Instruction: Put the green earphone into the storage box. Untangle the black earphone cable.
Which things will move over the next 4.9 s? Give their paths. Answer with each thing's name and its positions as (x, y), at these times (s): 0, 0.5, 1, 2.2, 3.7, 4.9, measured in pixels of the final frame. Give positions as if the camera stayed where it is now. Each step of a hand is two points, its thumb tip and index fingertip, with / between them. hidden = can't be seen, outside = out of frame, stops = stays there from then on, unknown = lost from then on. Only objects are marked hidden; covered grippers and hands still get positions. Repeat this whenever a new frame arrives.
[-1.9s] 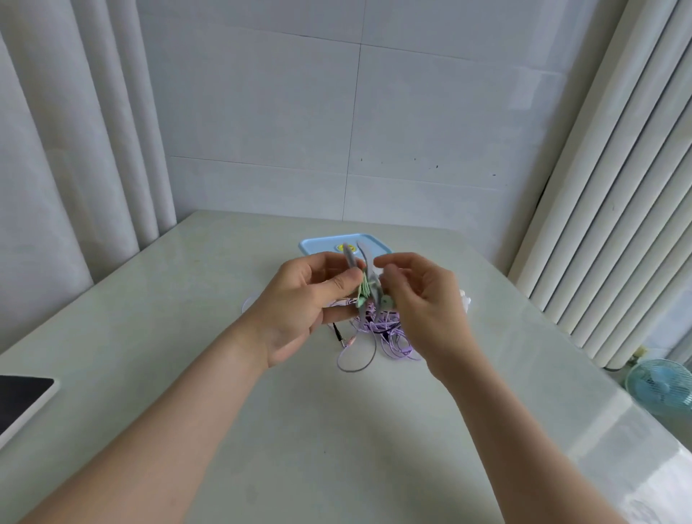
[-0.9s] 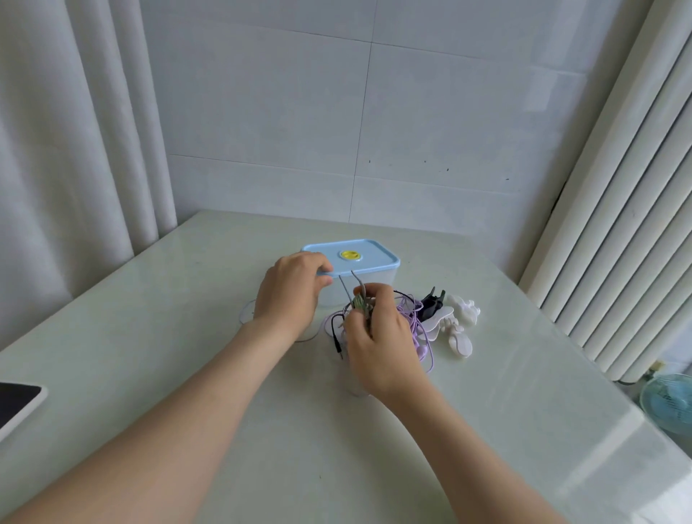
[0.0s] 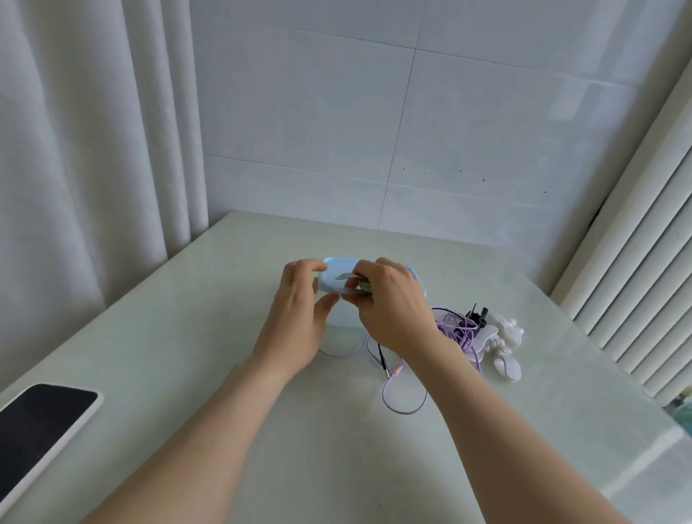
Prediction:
green earphone on grey cable winder: (360, 286) (348, 258) (372, 246) (344, 293) stops
blue box lid with yellow valve: (351, 270) (342, 234) (252, 254) (257, 287) stops
translucent plastic storage box: (351, 307) (354, 295) (354, 295) (359, 287) (383, 290) (383, 290)
tangled purple earphones: (451, 335) (451, 335) (451, 335) (451, 335) (428, 342) (402, 341)
black earphone cable: (383, 357) (383, 357) (383, 357) (383, 357) (426, 325) (409, 329)
left hand: (329, 294)/(325, 268) (297, 245)/(319, 258) (235, 277)/(250, 278) (337, 304)/(329, 279) (395, 328)/(372, 321) (392, 349)/(358, 335)
right hand: (350, 286)/(353, 282) (344, 254)/(346, 256) (371, 259)/(377, 250) (399, 283)/(382, 284) (478, 325)/(474, 336) (448, 336)/(436, 331)

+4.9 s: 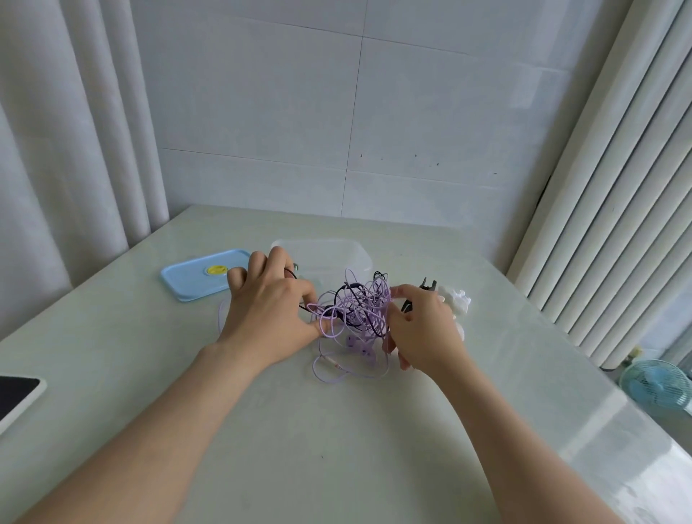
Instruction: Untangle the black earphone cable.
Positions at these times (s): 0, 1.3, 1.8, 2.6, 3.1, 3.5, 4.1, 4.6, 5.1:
tangled purple earphones: (357, 316) (349, 316) (351, 331) (338, 310) (332, 313) (327, 313) (333, 314) (334, 317) (329, 323)
black earphone cable: (358, 301) (374, 269) (361, 309) (395, 280) (364, 323) (371, 353) (369, 314) (357, 343) (325, 305)
left hand: (340, 319)/(309, 310) (329, 290)/(327, 290) (348, 298)/(343, 297) (306, 313)/(320, 289) (320, 281)/(295, 268) (321, 263)/(291, 302) (313, 299)/(295, 314) (318, 305)/(308, 314) (317, 298)/(297, 315)
right hand: (394, 304)/(383, 301) (447, 256)/(440, 253) (349, 318)/(355, 301) (463, 254)/(446, 247) (399, 293)/(380, 318) (372, 296)/(375, 338) (387, 311)/(378, 296) (380, 338)/(364, 333) (359, 341)/(366, 329)

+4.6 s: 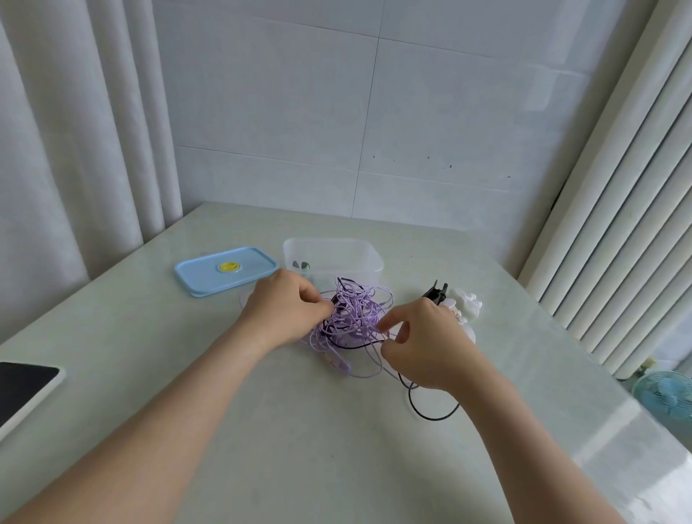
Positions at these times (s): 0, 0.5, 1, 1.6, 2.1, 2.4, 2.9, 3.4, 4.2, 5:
tangled purple earphones: (350, 317) (348, 321) (358, 322) (353, 316) (354, 331) (369, 331) (375, 329) (361, 339) (376, 334) (379, 330)
black earphone cable: (368, 344) (337, 304) (357, 294) (351, 277) (357, 286) (390, 275) (383, 275) (359, 253) (361, 275) (342, 279)
left hand: (330, 304)/(319, 313) (329, 297)/(309, 314) (359, 269)/(356, 275) (305, 226)/(313, 239) (360, 247)/(364, 261) (379, 286)/(380, 297) (381, 285)/(368, 298) (360, 265)/(372, 274) (378, 304)/(372, 302) (332, 247)/(313, 258)
right hand: (391, 340)/(375, 333) (370, 341)/(377, 330) (361, 287)/(374, 279) (358, 298)/(374, 300) (364, 294)/(362, 298) (404, 262)/(394, 272) (407, 250)/(394, 262) (361, 293)/(367, 294) (376, 300)/(371, 294) (409, 315)/(391, 302)

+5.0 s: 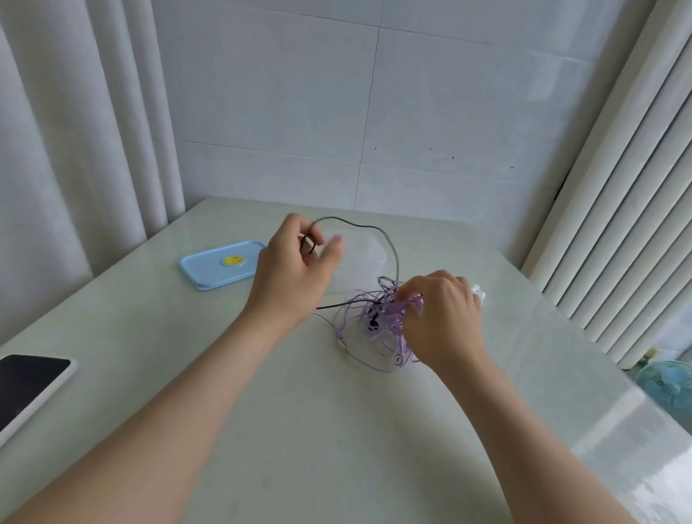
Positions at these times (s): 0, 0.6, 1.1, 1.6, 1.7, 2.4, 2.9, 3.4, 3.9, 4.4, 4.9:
tangled purple earphones: (384, 321) (368, 334) (369, 339) (378, 306) (376, 297) (393, 290) (386, 276) (387, 268) (367, 310) (360, 319) (362, 296)
black earphone cable: (346, 270) (346, 308) (358, 317) (350, 281) (350, 270) (362, 296) (345, 272) (362, 256) (339, 302) (343, 300) (339, 275)
left hand: (336, 238)/(318, 250) (278, 242)/(275, 243) (353, 308)/(372, 273) (331, 267)/(335, 268) (319, 255)/(321, 255) (361, 312)/(374, 310) (349, 277)/(350, 291) (352, 259)/(344, 294) (312, 296)/(322, 311) (310, 278)/(307, 293) (311, 260)/(316, 267)
right hand: (413, 306)/(395, 293) (388, 316)/(363, 313) (376, 311)/(387, 279) (402, 291)/(395, 278) (408, 285)/(404, 276) (425, 291)/(421, 274) (419, 302)/(399, 293) (382, 309)/(380, 291) (426, 282)/(413, 275) (400, 303)/(384, 287) (423, 274)/(410, 275)

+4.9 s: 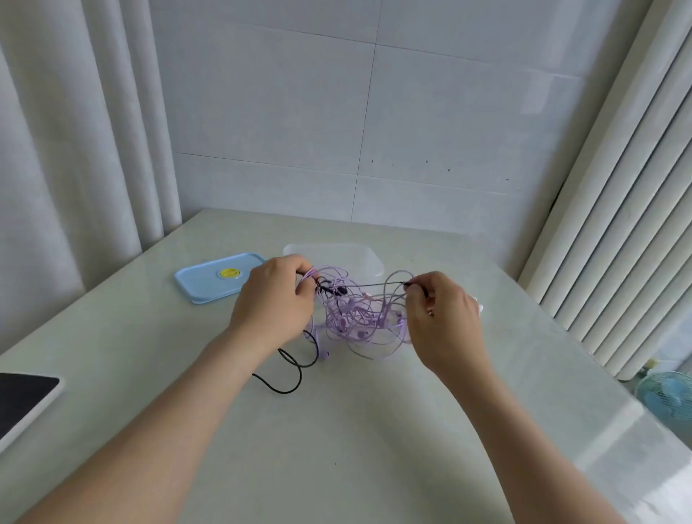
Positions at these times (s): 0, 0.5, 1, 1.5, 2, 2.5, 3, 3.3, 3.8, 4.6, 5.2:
tangled purple earphones: (359, 310) (334, 301) (333, 301) (340, 302) (341, 304) (340, 304) (345, 315) (352, 323) (351, 315) (359, 327) (347, 325)
black earphone cable: (335, 288) (318, 276) (305, 281) (316, 293) (323, 295) (324, 325) (336, 303) (344, 307) (325, 299) (323, 319) (326, 322)
left hand: (307, 274)/(312, 281) (285, 254)/(285, 257) (268, 268)/(277, 273) (292, 259)/(298, 271) (299, 260)/(302, 274) (295, 260)/(298, 275) (330, 268)/(341, 277) (344, 271)/(353, 285) (310, 260)/(325, 266) (348, 294)/(346, 289) (344, 270)/(346, 286)
right hand: (420, 288)/(407, 289) (396, 281)/(405, 292) (442, 286)/(418, 288) (398, 292)/(390, 272) (391, 304)/(407, 294) (420, 320)/(394, 297) (383, 299)/(376, 284) (368, 306)/(355, 296) (378, 298)/(380, 307) (397, 285)/(396, 295) (371, 326)/(365, 326)

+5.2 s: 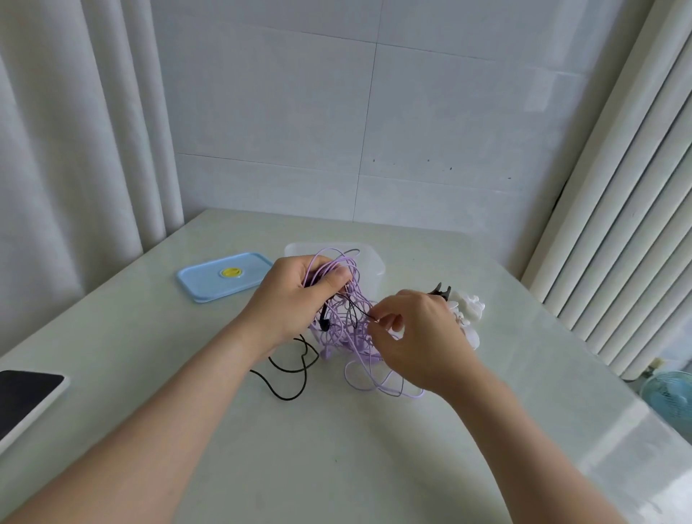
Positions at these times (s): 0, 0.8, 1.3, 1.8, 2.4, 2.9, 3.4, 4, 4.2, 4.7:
tangled purple earphones: (348, 323) (355, 321) (348, 328) (356, 330) (357, 336) (358, 335) (352, 319) (353, 332) stops
black earphone cable: (327, 320) (327, 311) (338, 318) (346, 313) (357, 306) (357, 293) (368, 279) (360, 308) (364, 308) (351, 293)
left hand: (345, 268)/(346, 284) (326, 262)/(345, 271) (344, 265)/(358, 275) (354, 286)/(361, 268) (344, 311)/(350, 303) (365, 303)/(353, 295) (323, 268)/(330, 272) (329, 293)/(353, 297) (367, 308)/(357, 303) (350, 289)/(342, 301)
right hand: (372, 324)/(366, 324) (404, 271)/(402, 245) (369, 307)/(361, 302) (377, 296)/(372, 298) (386, 287)/(386, 294) (403, 283)/(399, 293) (413, 275)/(404, 282) (392, 283)/(387, 295) (389, 297)/(388, 310) (382, 300)/(393, 330)

